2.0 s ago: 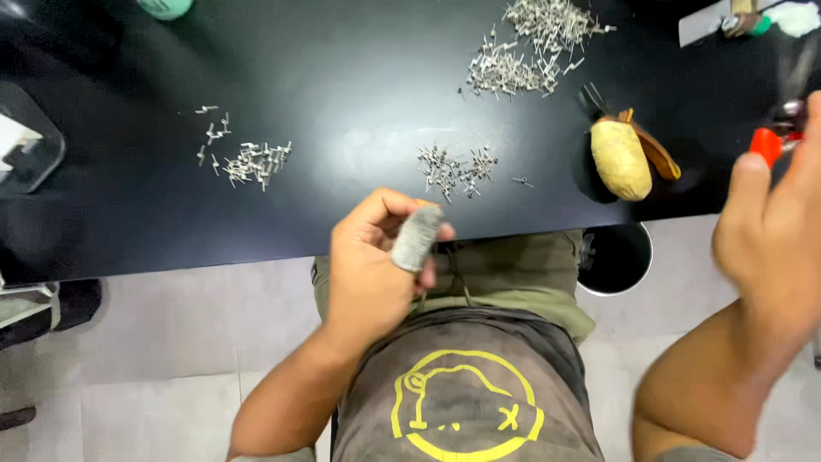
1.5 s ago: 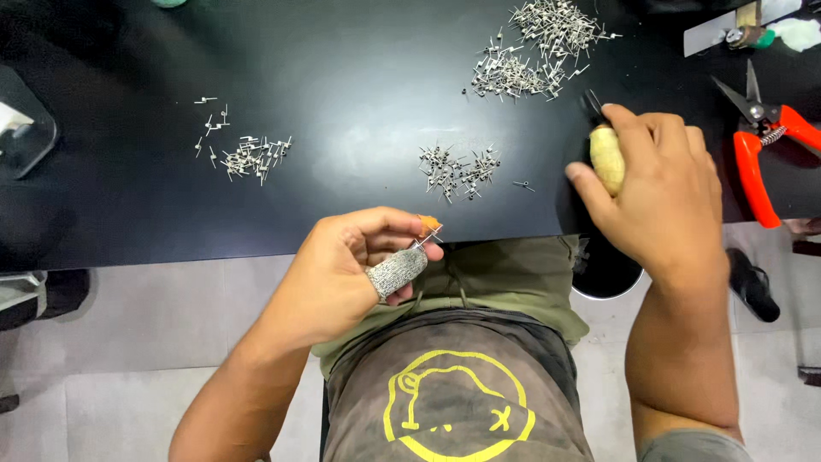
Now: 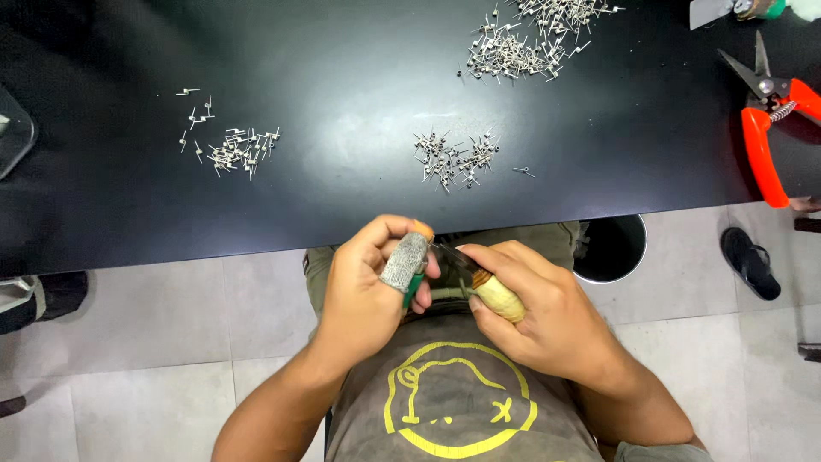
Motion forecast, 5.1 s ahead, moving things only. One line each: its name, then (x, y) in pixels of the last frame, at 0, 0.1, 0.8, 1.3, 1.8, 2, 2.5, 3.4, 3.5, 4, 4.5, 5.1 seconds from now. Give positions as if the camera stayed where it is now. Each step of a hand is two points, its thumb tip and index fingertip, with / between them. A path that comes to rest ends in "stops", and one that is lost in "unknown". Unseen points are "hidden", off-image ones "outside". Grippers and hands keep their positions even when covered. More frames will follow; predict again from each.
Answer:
pliers with yellow padded handle: (490, 287) (491, 289) (540, 295) (534, 342) (619, 161) (545, 165) (591, 209) (499, 290) (497, 290) (496, 289) (496, 293) (498, 286)
green-handled pin tool: (414, 285) (418, 288) hidden hidden (237, 214) (202, 181) (275, 209) (409, 261) (410, 261) (408, 264) (407, 267) (403, 255)
small metal torsion spring: (435, 245) (437, 242) (437, 305) (437, 379) hidden hidden hidden hidden hidden hidden hidden hidden
left hand: (427, 241)/(427, 239) (428, 240)/(433, 245) (435, 350)/(430, 346) (421, 404)/(414, 413) (257, 174)/(233, 151) (225, 154)/(198, 124) (469, 262)/(487, 254) (446, 252)/(451, 225) (447, 251)/(452, 226) (397, 260)/(444, 223) (434, 257)/(453, 231) (436, 242)/(444, 217)
right hand: (477, 300)/(463, 250) (479, 300)/(464, 251) (529, 309)/(509, 294) (535, 352)/(499, 334) (559, 192)/(600, 129) (536, 180)/(534, 161) (526, 239)/(550, 190) (475, 300)/(477, 246) stops

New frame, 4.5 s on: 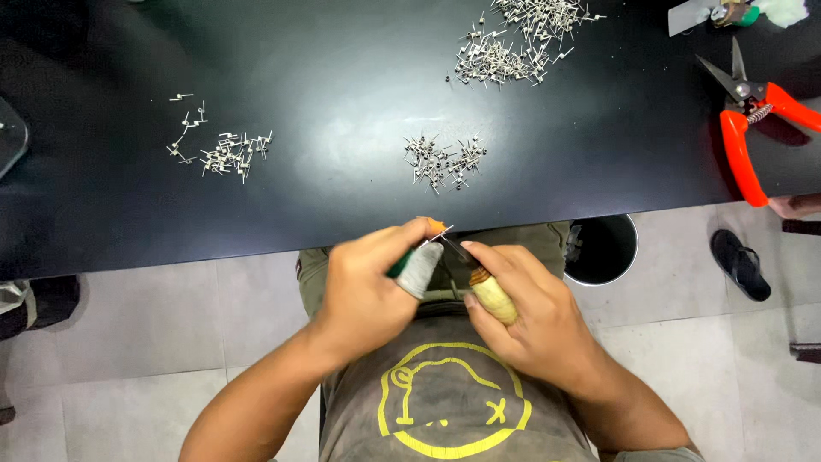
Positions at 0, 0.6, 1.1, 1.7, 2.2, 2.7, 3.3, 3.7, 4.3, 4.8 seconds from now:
green-handled pin tool: (400, 264) (397, 252) (403, 258) (401, 259) (400, 260) (412, 279) (406, 268) (402, 261) (402, 263) (409, 267)
small metal torsion spring: (444, 234) (437, 222) (444, 228) (441, 226) (442, 239) (444, 250) (448, 242) (445, 235) (444, 239) (438, 232)
left hand: (427, 254)/(445, 228) (429, 240)/(436, 215) (429, 247)/(440, 224) (420, 248)/(438, 234) (432, 235)/(434, 232) (421, 256)/(442, 255) (441, 262)/(451, 243) (427, 259)/(448, 237) (438, 258)/(452, 247) (422, 260)/(429, 236)

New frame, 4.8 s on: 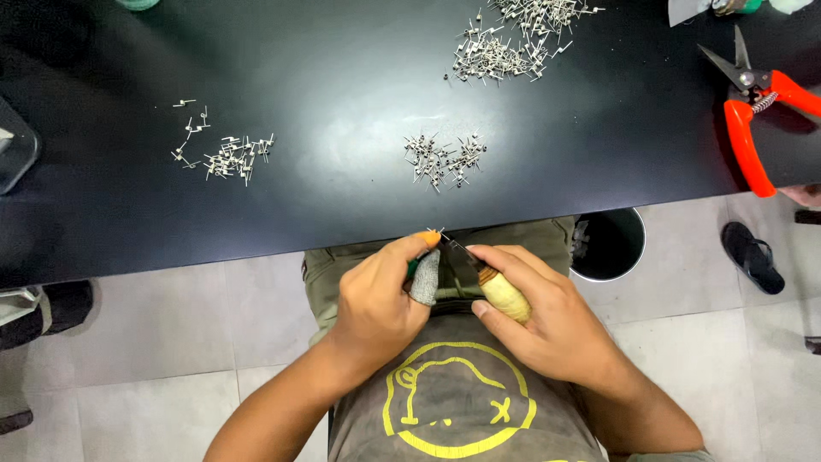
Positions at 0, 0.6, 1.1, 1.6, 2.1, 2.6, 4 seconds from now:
red-handled snips: (757, 96) (757, 96) (757, 96) (757, 96) (757, 96) (757, 96) (504, 269)
pliers with yellow padded handle: (496, 286) (489, 291) (487, 292) (516, 325) (504, 333) (605, 122) (625, 105)
green-handled pin tool: (412, 268) hidden hidden hidden hidden hidden (467, 280)
small metal torsion spring: (440, 232) (431, 248) (429, 295) (427, 369) (426, 363) hidden hidden
left hand: (425, 261)/(431, 237) (435, 262)/(427, 244) (425, 258)/(425, 250) (412, 383)/(410, 384) (417, 374)/(418, 378) (433, 307)/(442, 299) (464, 229)/(472, 228)
right hand: (479, 304)/(469, 249) (477, 304)/(465, 256) (492, 297)/(470, 250) (508, 334)/(480, 331) (506, 344)/(471, 331) (602, 153)/(611, 91) (501, 304)/(509, 229)

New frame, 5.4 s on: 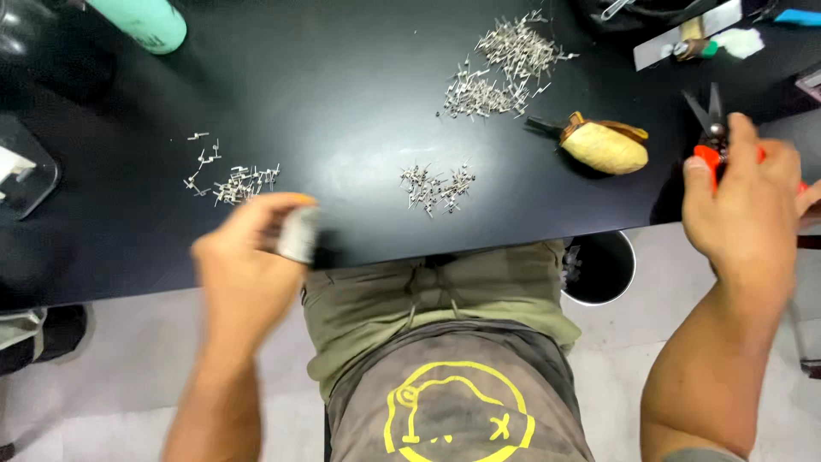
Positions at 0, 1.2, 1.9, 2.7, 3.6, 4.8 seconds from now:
red-handled snips: (721, 148) (711, 129) stops
pliers with yellow padded handle: (595, 141) (508, 153) (495, 125) (515, 264) (480, 312) (475, 305)
green-handled pin tool: hidden (303, 228) (369, 244) (414, 290) (396, 286) (387, 284)
left hand: (307, 217)/(309, 206) (329, 213)/(312, 177) (394, 238)/(384, 201) (452, 282)/(459, 259) (418, 281)/(435, 253) (417, 278)/(432, 255)
right hand: (693, 165)/(741, 117) (495, 178)/(492, 154) (460, 155)/(466, 122) (467, 282)/(497, 230) (461, 319)/(458, 268) (460, 314)/(456, 264)

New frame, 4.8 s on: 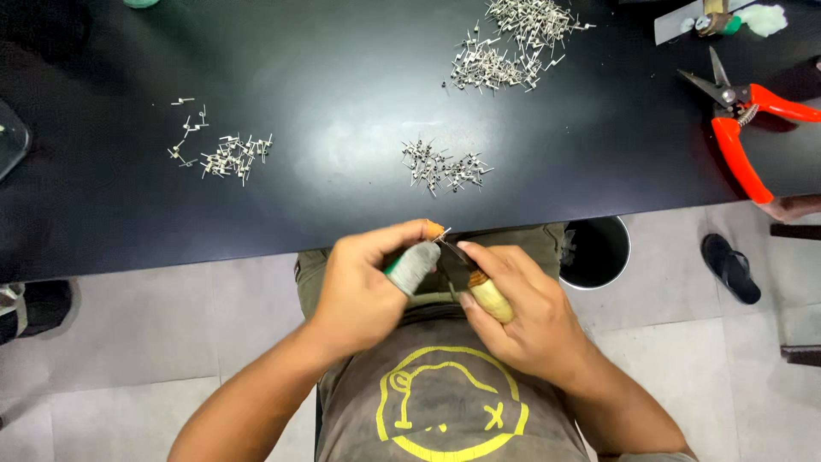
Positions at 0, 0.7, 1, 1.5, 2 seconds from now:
green-handled pin tool: (394, 267) (400, 265) (399, 266) (405, 269) (413, 279)
left hand: (425, 261)/(441, 238) (419, 260)/(442, 236) (409, 263)/(434, 234) (410, 264)/(428, 249) (435, 246)/(439, 255)

